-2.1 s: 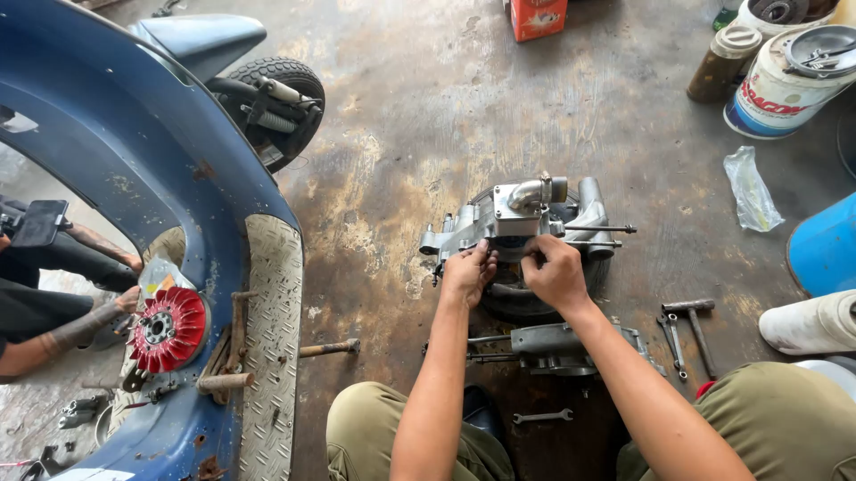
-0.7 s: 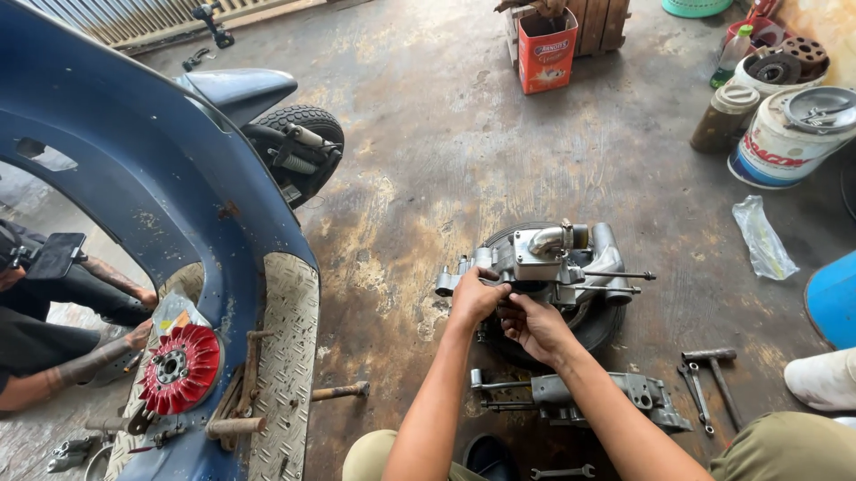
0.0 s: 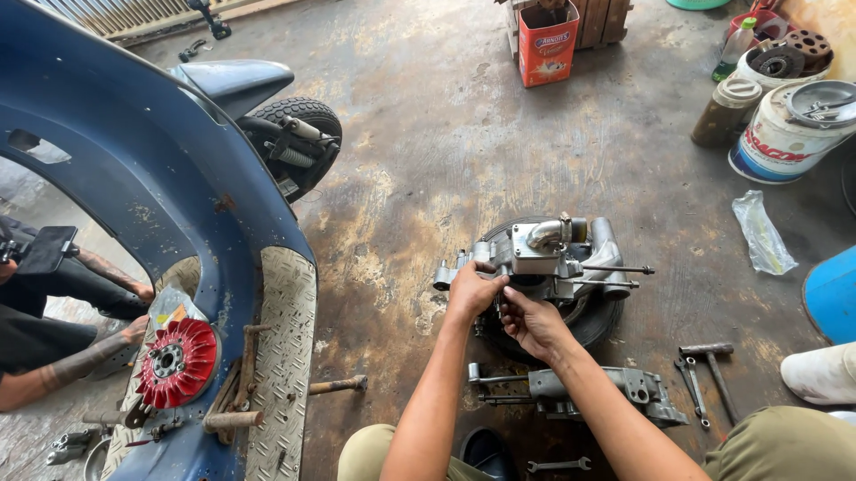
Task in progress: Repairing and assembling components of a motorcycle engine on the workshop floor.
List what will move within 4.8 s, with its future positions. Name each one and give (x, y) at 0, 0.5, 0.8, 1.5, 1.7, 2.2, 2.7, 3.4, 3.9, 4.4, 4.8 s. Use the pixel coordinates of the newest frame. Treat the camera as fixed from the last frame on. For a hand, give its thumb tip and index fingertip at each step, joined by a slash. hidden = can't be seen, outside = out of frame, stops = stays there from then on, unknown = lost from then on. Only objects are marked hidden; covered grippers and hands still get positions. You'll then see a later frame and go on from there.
left hand: (506, 282)/(495, 275) (505, 280)/(491, 274) (503, 277)/(490, 271) (505, 278)/(500, 274) (496, 267)/(495, 267) (496, 267)/(496, 269) (496, 264)/(498, 275) (479, 244)/(490, 241) (476, 246)/(497, 254) stops
right hand: (508, 291)/(509, 302) (510, 288)/(507, 296) (513, 284)/(508, 292) (511, 283)/(505, 291) (511, 282)/(503, 290) (507, 282)/(508, 282) (506, 279)/(513, 279) (507, 284)/(507, 283) stops

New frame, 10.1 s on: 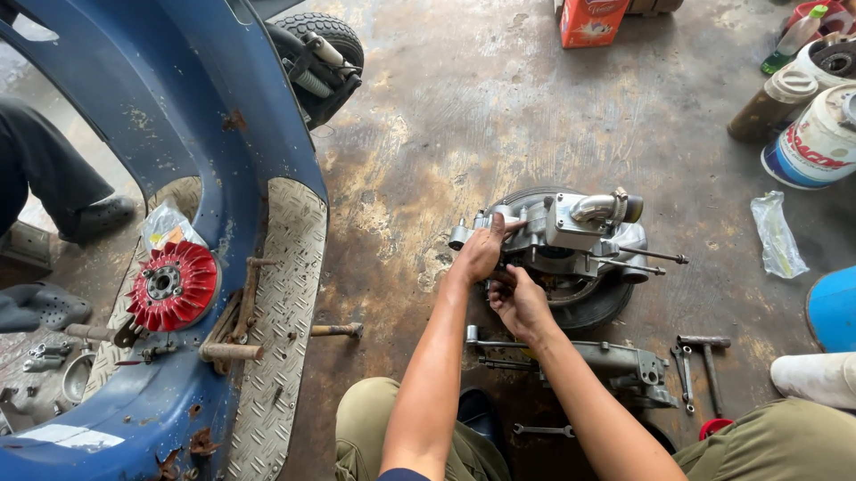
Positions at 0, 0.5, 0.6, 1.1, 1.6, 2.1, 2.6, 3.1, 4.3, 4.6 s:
left hand: (500, 212)/(527, 223) (484, 211)/(499, 227) (487, 212)/(500, 232) (500, 225)/(507, 246) (506, 247)/(513, 242) (505, 255)/(507, 244) stops

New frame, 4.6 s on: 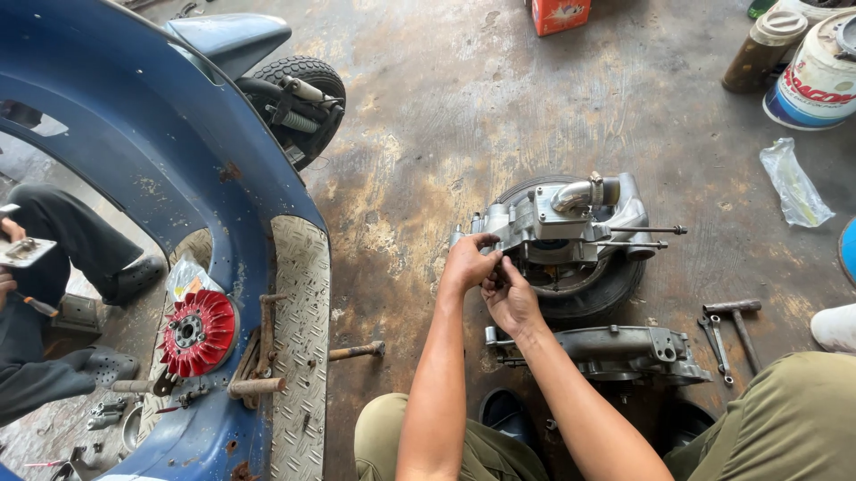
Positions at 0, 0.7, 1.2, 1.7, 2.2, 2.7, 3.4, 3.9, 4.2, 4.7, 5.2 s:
right hand: (507, 254)/(499, 267) (505, 263)/(504, 275) (504, 260)/(504, 277) (501, 264)/(501, 276) (503, 265)/(503, 277) (500, 263)/(501, 277) (500, 264)/(503, 279) (502, 264)/(503, 278) (499, 263)/(503, 277) (495, 262)/(501, 275) (492, 266)/(500, 279)

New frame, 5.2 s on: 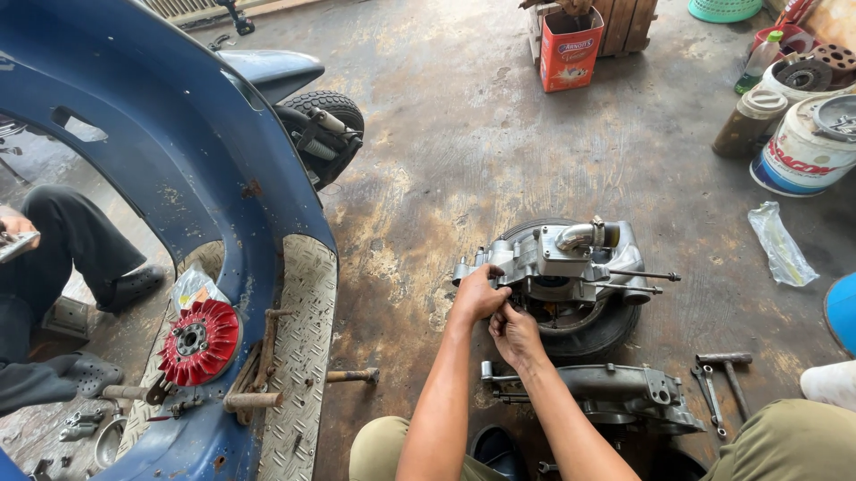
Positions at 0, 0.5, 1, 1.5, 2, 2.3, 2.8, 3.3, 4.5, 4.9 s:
right hand: (497, 297)/(504, 310) (491, 301)/(505, 313) (496, 297)/(503, 296) (504, 298)/(507, 291) (502, 296)/(503, 294) (500, 298)/(501, 302) (506, 293)/(510, 311) stops

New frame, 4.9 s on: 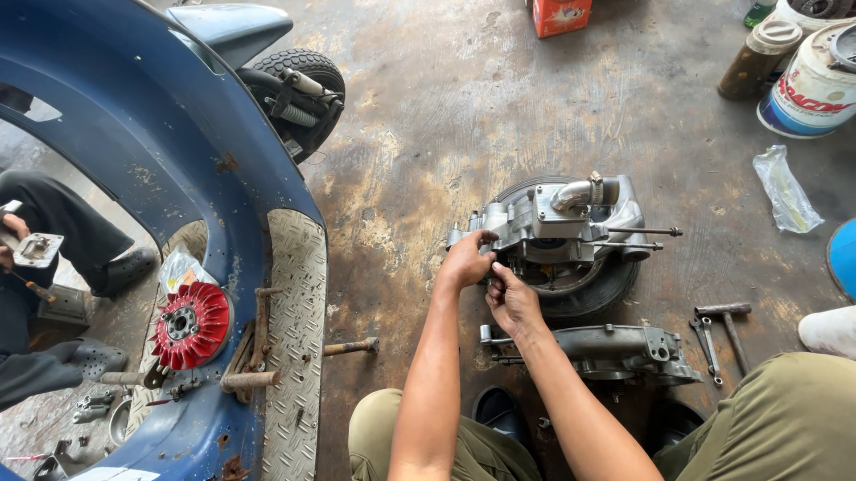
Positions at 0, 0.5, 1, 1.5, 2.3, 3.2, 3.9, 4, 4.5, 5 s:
left hand: (491, 258)/(495, 241) (502, 269)/(496, 239) (499, 265)/(495, 235) (499, 268)/(496, 232) (484, 232)/(477, 239) (482, 261)/(484, 228) (479, 250)/(491, 220) (483, 251)/(491, 221) (482, 244)/(492, 219) (484, 221)/(485, 220)
right hand: (495, 262)/(503, 276) (494, 276)/(493, 285) (498, 281)/(495, 286) (523, 283)/(517, 285) (543, 305)/(534, 307) stops

